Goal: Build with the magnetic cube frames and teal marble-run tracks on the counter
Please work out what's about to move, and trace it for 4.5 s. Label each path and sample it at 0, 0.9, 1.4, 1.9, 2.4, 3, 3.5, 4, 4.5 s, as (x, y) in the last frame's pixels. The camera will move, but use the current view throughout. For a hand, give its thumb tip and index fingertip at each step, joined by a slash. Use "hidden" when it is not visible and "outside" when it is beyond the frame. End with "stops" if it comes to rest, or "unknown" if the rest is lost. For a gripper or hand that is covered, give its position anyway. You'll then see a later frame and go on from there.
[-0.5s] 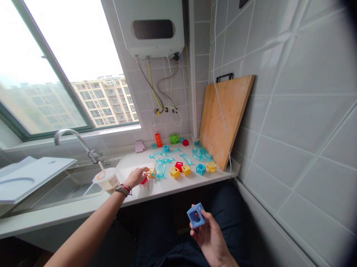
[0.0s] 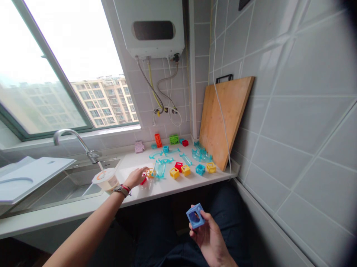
blue cube frame: (196, 216) (196, 214) (196, 208) (187, 185) (187, 175) (180, 175) stops
red cube frame: (143, 180) (140, 177) (132, 183) (130, 185) (125, 185) (123, 186) (123, 185) (122, 186) (119, 185)
red cube frame: (178, 167) (178, 167) (178, 167) (178, 167) (178, 167) (178, 167) (178, 166) (177, 163) (177, 154)
left hand: (149, 175)/(149, 170) (145, 177)/(145, 171) (142, 182)/(134, 176) (142, 183)/(136, 177) (141, 184)/(138, 180) stops
right hand: (201, 210)/(195, 208) (201, 209)/(194, 207) (201, 203)/(196, 200) (189, 182)/(190, 177) (187, 178)/(186, 169) (175, 165)/(175, 162) (176, 167)/(176, 164) (175, 166)/(175, 160) (175, 152)/(178, 150)

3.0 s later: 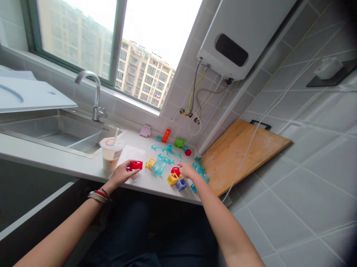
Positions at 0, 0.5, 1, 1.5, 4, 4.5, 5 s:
red cube frame: (136, 165) (136, 166) (137, 166) (135, 165) hidden hidden (197, 189)
red cube frame: (176, 171) (176, 170) (177, 167) (185, 160) hidden hidden (201, 181)
right hand: (176, 169)/(177, 166) (175, 171)/(176, 168) (176, 170)/(178, 164) (187, 158)/(187, 157) unknown

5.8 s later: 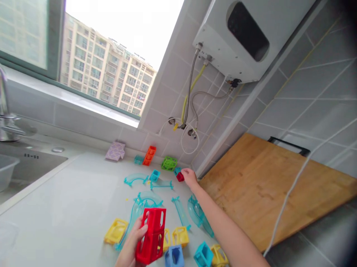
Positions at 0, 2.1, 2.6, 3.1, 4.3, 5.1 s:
red cube frame: (149, 248) hidden hidden (159, 246) (155, 246) (154, 246)
red cube frame: (154, 222) hidden hidden (164, 226) (160, 222) (159, 222)
red cube frame: (180, 177) (182, 178) (182, 178) hidden (185, 179) (189, 181)
teal cube frame: (177, 171) (177, 171) (181, 172) hidden (180, 180) (183, 180)
right hand: (181, 169)/(180, 170) (180, 179)/(179, 176) (179, 179)/(179, 177) unknown

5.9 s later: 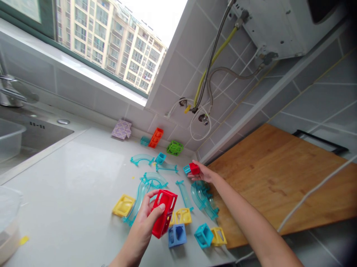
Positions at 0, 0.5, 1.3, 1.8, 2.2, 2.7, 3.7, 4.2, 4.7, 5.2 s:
red cube frame: (160, 223) (160, 223) (161, 224) (161, 224) (161, 224) (160, 215) outside hidden hidden hidden
red cube frame: (166, 202) (166, 202) (166, 202) (166, 202) (166, 201) (161, 193) outside hidden outside outside
red cube frame: (195, 169) (194, 170) (195, 170) (196, 170) (197, 169) (188, 176) outside hidden hidden hidden
left hand: (166, 201)/(161, 190) (167, 202)/(160, 192) (166, 201)/(161, 192) (166, 201)/(160, 192) (166, 201)/(161, 192) (163, 196)/(155, 185) outside/(132, 240) unknown
right hand: (194, 160)/(189, 169) (193, 162)/(190, 171) (193, 161)/(193, 170) (192, 162)/(192, 168) (194, 162)/(194, 167) (190, 175)/(186, 176) outside/(207, 253) unknown

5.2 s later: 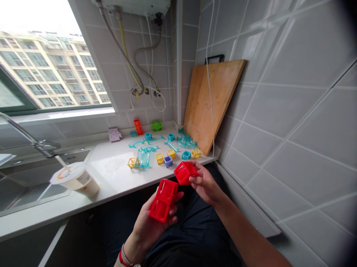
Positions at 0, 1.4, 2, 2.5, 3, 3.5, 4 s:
red cube frame: (160, 210) (170, 229) (170, 229) (170, 229) (170, 228) (166, 211) (162, 198)
red cube frame: (167, 191) (174, 211) (175, 210) (175, 209) (173, 208) (165, 197) (157, 187)
red cube frame: (186, 173) (179, 189) (179, 188) (178, 187) (176, 187) (163, 180) (152, 174)
left hand: (161, 190)/(174, 189) (173, 200)/(184, 199) (173, 198)/(183, 199) (170, 196)/(184, 199) (168, 194)/(184, 200) unknown
right hand: (190, 179)/(186, 163) (185, 192)/(175, 176) (183, 192)/(174, 176) (183, 192)/(174, 176) (179, 189)/(172, 176) (189, 176)/(182, 176) (186, 184)/(182, 179)

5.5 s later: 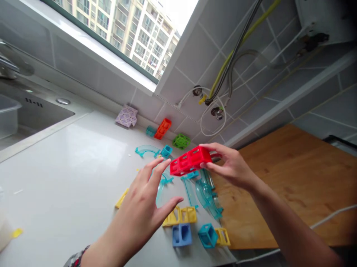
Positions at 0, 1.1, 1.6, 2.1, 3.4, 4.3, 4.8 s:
red cube frame: (177, 167) (166, 139) (166, 139) (166, 139) hidden (166, 139) (166, 139)
red cube frame: (188, 162) (170, 133) (170, 132) (169, 133) hidden (171, 133) (171, 133)
red cube frame: (200, 157) (174, 127) (174, 127) (171, 127) hidden (175, 127) (175, 127)
left hand: (179, 196)/(175, 164) (168, 200)/(173, 198) (170, 201)/(174, 199) (171, 201)/(174, 201) (173, 203)/(176, 201) outside outside
right hand: (202, 165)/(199, 147) (172, 132)/(172, 124) (169, 129)/(169, 123) (168, 133)/(170, 122) (165, 135)/(169, 117) outside outside

